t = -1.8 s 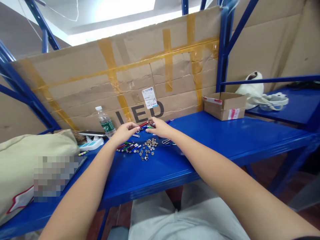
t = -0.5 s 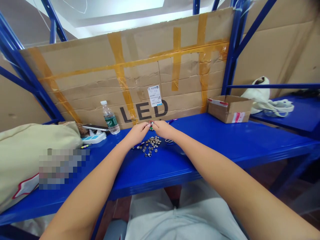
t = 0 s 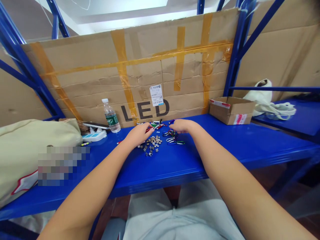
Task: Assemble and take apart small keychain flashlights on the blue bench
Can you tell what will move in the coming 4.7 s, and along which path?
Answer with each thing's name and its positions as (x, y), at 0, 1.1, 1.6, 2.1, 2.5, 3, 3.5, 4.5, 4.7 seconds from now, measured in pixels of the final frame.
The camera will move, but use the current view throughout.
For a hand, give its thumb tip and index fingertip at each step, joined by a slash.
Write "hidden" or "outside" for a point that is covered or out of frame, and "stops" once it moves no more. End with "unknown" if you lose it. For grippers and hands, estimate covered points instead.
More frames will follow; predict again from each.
blue keychain flashlight: (149, 129) (148, 125) (149, 125) (150, 127) (147, 138) (137, 131) hidden hidden hidden
left hand: (154, 130)/(153, 129) (153, 125)/(154, 132) (155, 125)/(154, 132) (156, 130)/(153, 132) (151, 142)/(152, 141) (140, 133)/(142, 132) (139, 135)/(140, 135) (142, 125)/(144, 123) (142, 125)/(141, 124)
right hand: (168, 126)/(174, 131) (151, 121)/(154, 130) (153, 121)/(154, 131) (153, 123)/(152, 129) (152, 132)/(157, 137) (155, 142)/(162, 145) (153, 148)/(163, 151) (156, 138)/(165, 141) (157, 134)/(163, 137)

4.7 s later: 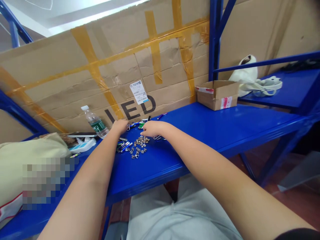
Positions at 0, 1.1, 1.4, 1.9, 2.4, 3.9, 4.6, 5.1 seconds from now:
silver keychain flashlight: hidden (128, 125) (132, 128) (129, 129) (126, 128) (128, 124) (129, 128) (134, 131)
left hand: (129, 127)/(129, 126) (128, 128)/(131, 124) (132, 131)/(135, 127) (131, 129)/(134, 127) (129, 128)/(132, 124) (132, 126)/(132, 121) (134, 128)/(136, 122) (137, 132)/(139, 127)
right hand: (140, 135)/(148, 137) (134, 124)/(138, 128) (136, 119)/(137, 124) (134, 123)/(135, 127) (128, 129)/(136, 131) (134, 120)/(135, 126) (141, 115)/(144, 121) (137, 120)/(145, 131)

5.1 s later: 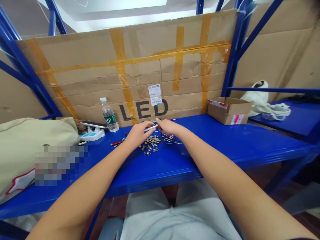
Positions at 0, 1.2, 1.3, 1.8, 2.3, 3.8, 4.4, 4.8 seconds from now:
silver keychain flashlight: (150, 128) (139, 132) (138, 131) (134, 136) hidden hidden hidden hidden
left hand: (154, 129)/(155, 126) (141, 133)/(143, 132) (139, 132)/(141, 131) (132, 133)/(137, 136) (144, 127)/(143, 127) (148, 123)/(145, 128) (147, 123)/(144, 132) (148, 122)/(147, 129)
right hand: (154, 118)/(160, 130) (152, 131)/(155, 135) (152, 134)/(157, 138) (158, 144)/(163, 149) (159, 130)/(162, 132) (151, 121)/(151, 128) (147, 129)/(151, 129) (151, 122)/(152, 130)

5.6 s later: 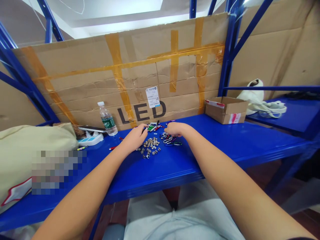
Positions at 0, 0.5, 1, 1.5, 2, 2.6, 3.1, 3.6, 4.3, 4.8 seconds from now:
black keychain flashlight: (144, 130) (148, 129) (144, 127) (142, 136) (145, 127) (138, 135) (130, 136) hidden hidden hidden
left hand: (148, 129)/(150, 127) (152, 131)/(152, 130) (151, 126)/(147, 130) (149, 129)/(145, 135) (146, 123)/(147, 131) (144, 139)/(145, 139) (130, 138)/(135, 137) (132, 135)/(135, 138) (149, 130)/(148, 129) (144, 127)/(144, 126)
right hand: (163, 131)/(168, 135) (150, 121)/(154, 133) (148, 121)/(147, 130) (142, 129)/(145, 132) (150, 119)/(150, 128) (150, 131)/(156, 137) (154, 142)/(159, 143) (153, 133)/(157, 135) (161, 145)/(164, 147) (164, 142)/(162, 145)

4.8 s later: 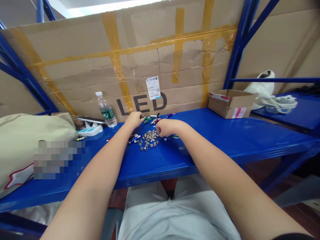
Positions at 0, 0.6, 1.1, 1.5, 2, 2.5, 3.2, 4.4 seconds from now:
green carabiner clip: hidden (152, 116) (151, 118) (152, 114) (149, 116) (150, 118) (162, 104) hidden
left hand: (143, 119)/(143, 118) (142, 114)/(141, 112) (147, 120)/(148, 117) (144, 117)/(147, 116) (143, 116)/(145, 122) (147, 118)/(148, 122) (151, 124)/(151, 125) (144, 115)/(145, 123)
right hand: (163, 135)/(161, 138) (152, 126)/(152, 122) (150, 121)/(152, 126) (150, 115)/(153, 121) (149, 119)/(148, 117) (150, 120)/(152, 122) (161, 106)/(161, 107) (147, 115)/(150, 119)

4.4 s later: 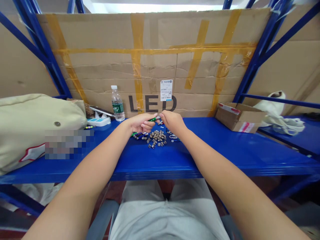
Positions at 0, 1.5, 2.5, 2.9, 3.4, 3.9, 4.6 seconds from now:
green keychain flashlight: (153, 120) (154, 120) (149, 127) (139, 123) hidden hidden hidden
left hand: (157, 114)/(158, 122) (159, 116)/(155, 123) (152, 131)/(154, 130) (142, 126)/(144, 124) (148, 121)/(149, 121) (154, 117)/(153, 119) (153, 122)/(154, 121)
right hand: (160, 114)/(161, 119) (159, 118)/(161, 124) (160, 130)/(165, 135) (167, 133)/(171, 137) (166, 128)/(170, 134) (167, 122)/(169, 125) (163, 123)/(160, 125)

